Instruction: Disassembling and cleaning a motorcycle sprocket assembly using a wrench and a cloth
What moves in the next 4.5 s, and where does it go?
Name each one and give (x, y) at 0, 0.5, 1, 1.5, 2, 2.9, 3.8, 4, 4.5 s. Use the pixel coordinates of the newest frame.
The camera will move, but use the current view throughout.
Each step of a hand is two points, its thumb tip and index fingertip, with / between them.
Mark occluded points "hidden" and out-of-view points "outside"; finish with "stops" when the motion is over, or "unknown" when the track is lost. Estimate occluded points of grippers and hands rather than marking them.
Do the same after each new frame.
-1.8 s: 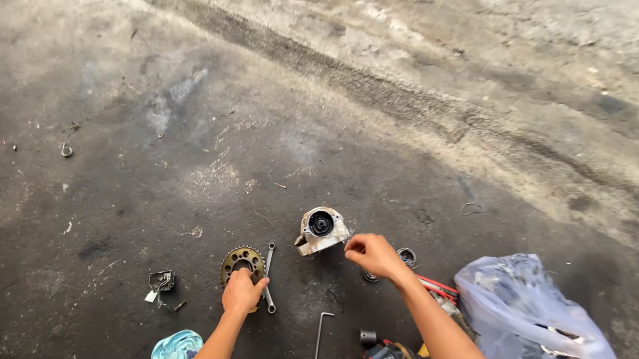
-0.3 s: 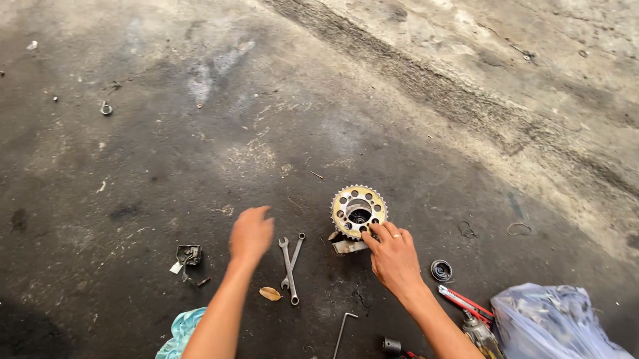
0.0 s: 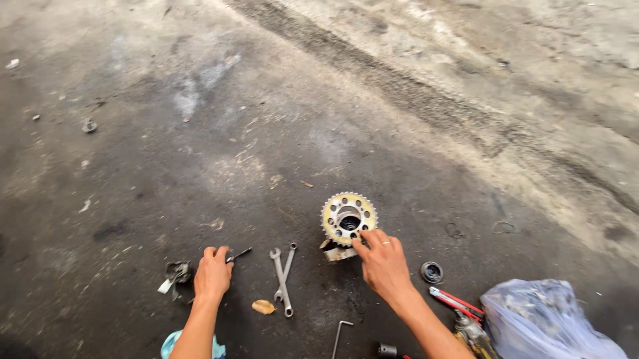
gold and silver toothed sprocket: (348, 218) (362, 217) (358, 211) (355, 211) (356, 209) (357, 210) (357, 213) (358, 214) (365, 205)
long dark bolt: (240, 255) (354, 218) (363, 227) (370, 226) (370, 224) (372, 225) (378, 226) (394, 215) (384, 215)
left hand: (229, 266)/(225, 251) (338, 225)/(339, 217) (358, 234)/(358, 213) (370, 239)/(372, 223) (369, 233)/(363, 202) (364, 227)/(372, 205) (345, 223)/(336, 213) (348, 225)/(339, 216) (357, 217)/(347, 210)
right hand: (368, 257)/(355, 238) (369, 247)/(369, 225) (365, 234)/(368, 231) (370, 235)/(369, 229) (371, 234)/(370, 231) (372, 233)/(370, 233) (374, 231)/(375, 229) (384, 222)/(387, 213) (376, 224)/(382, 213)

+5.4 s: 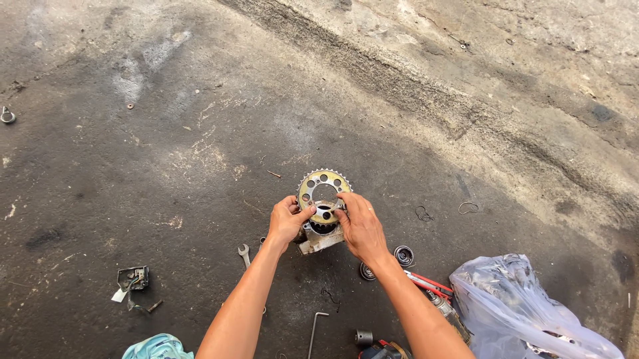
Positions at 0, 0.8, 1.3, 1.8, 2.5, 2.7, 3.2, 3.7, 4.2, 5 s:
gold and silver toothed sprocket: (326, 197) (318, 207) (319, 214) (340, 213) stops
cast aluminium housing: (321, 233) (323, 250) (325, 259) (333, 251) stops
left hand: (317, 209)/(307, 204) (312, 223)/(302, 220) (313, 230)/(305, 224) (330, 227)/(321, 222) stops
right hand: (336, 209)/(337, 195) (331, 225)/(324, 216) (330, 236)/(328, 225) (350, 227)/(346, 222) (353, 231)/(353, 232) (357, 230)/(357, 232) (355, 230)/(355, 231) (355, 229)/(355, 228) (348, 232)/(356, 233) (353, 232)/(357, 233)

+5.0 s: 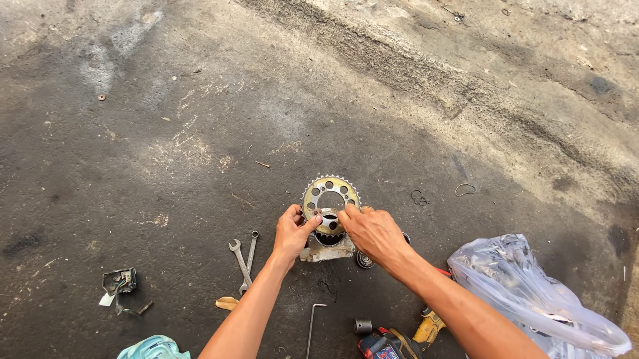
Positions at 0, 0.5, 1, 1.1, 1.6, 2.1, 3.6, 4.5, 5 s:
left hand: (320, 219)/(311, 215) (319, 221)/(310, 216) (320, 221)/(311, 216) (320, 221)/(311, 216) (322, 221)/(312, 215) (322, 220)/(312, 217) (321, 220)/(311, 216) (301, 217)/(292, 213) (242, 278)/(238, 270)
right hand: (348, 222)/(352, 222) (347, 221)/(348, 223) (338, 219)/(353, 228) (335, 215)/(356, 231) (351, 225)/(354, 223) (345, 221)/(354, 226) (340, 220)/(353, 228) (337, 223)/(351, 229) (352, 222)/(363, 223)

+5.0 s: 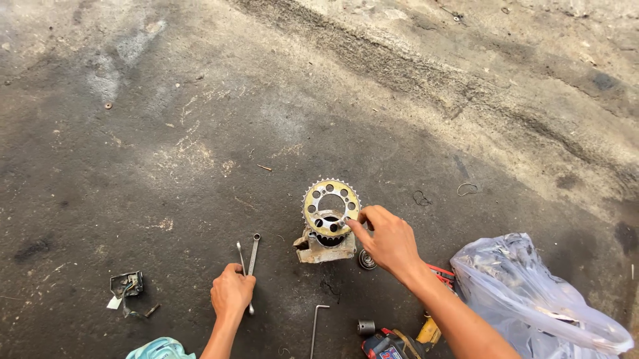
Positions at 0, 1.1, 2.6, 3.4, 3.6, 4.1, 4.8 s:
large combination wrench: (245, 277) (261, 233) (372, 200) (369, 247) (366, 248) (347, 261) (296, 211)
left hand: (245, 280)/(242, 272) (263, 235)/(263, 244) (319, 232)/(308, 211) (320, 233)/(310, 214) (317, 229)/(309, 209) (318, 229)/(312, 208) (318, 231)/(314, 216)
right hand: (352, 223)/(363, 224) (345, 244)/(343, 245) (336, 222)/(346, 224) (359, 239)/(361, 229) (379, 264)/(374, 256) (358, 311)/(357, 303) (261, 216)/(275, 201)

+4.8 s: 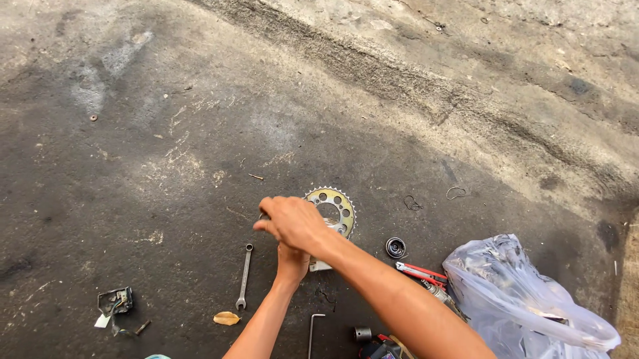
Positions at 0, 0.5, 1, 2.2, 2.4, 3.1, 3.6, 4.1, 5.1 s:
gold and silver toothed sprocket: (326, 214) (329, 215) (330, 216) (326, 224) (328, 223) (333, 225) stops
cast aluminium housing: (321, 260) (334, 255) (339, 258) (337, 258) (338, 256) (341, 258) stops
large combination wrench: (292, 221) (303, 212) (303, 212) (324, 202) (338, 197) (354, 202) (377, 222) (369, 264) (390, 227)
left hand: (312, 240)/(307, 226) (320, 245)/(299, 216) (339, 251)/(330, 240) (336, 269)/(339, 239) (335, 266)/(339, 238) (351, 274)/(343, 239) (349, 269)/(344, 237) (344, 268)/(346, 233) (354, 268)/(346, 236)
right hand: (256, 227)/(269, 213) (271, 200)/(269, 197) (273, 198)/(267, 193) (300, 177)/(297, 172) (322, 165)/(320, 159) (358, 216)/(353, 191) (371, 232)/(387, 219) (364, 259)/(366, 280) (364, 228)/(373, 234)

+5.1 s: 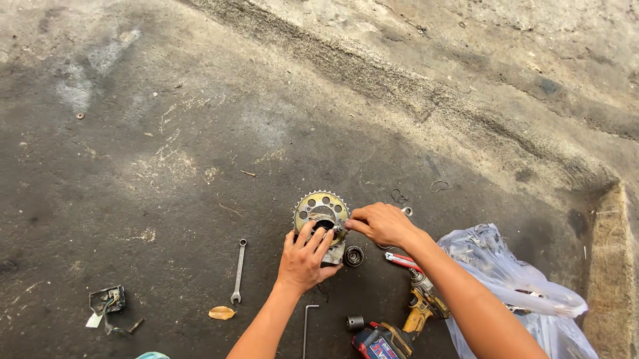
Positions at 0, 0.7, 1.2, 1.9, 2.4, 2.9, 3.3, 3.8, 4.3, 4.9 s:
large combination wrench: (374, 220) (376, 217) (353, 269) (373, 242) (361, 199) (363, 208) (360, 205) stops
right hand: (349, 222)/(358, 228) (343, 231)/(352, 232) (351, 233)/(343, 245) (346, 230)/(351, 240) (337, 231)/(345, 231) (336, 231)/(346, 230) (336, 231)/(346, 230) (347, 237)/(334, 218) (347, 235)/(327, 216) (344, 235)/(325, 225)

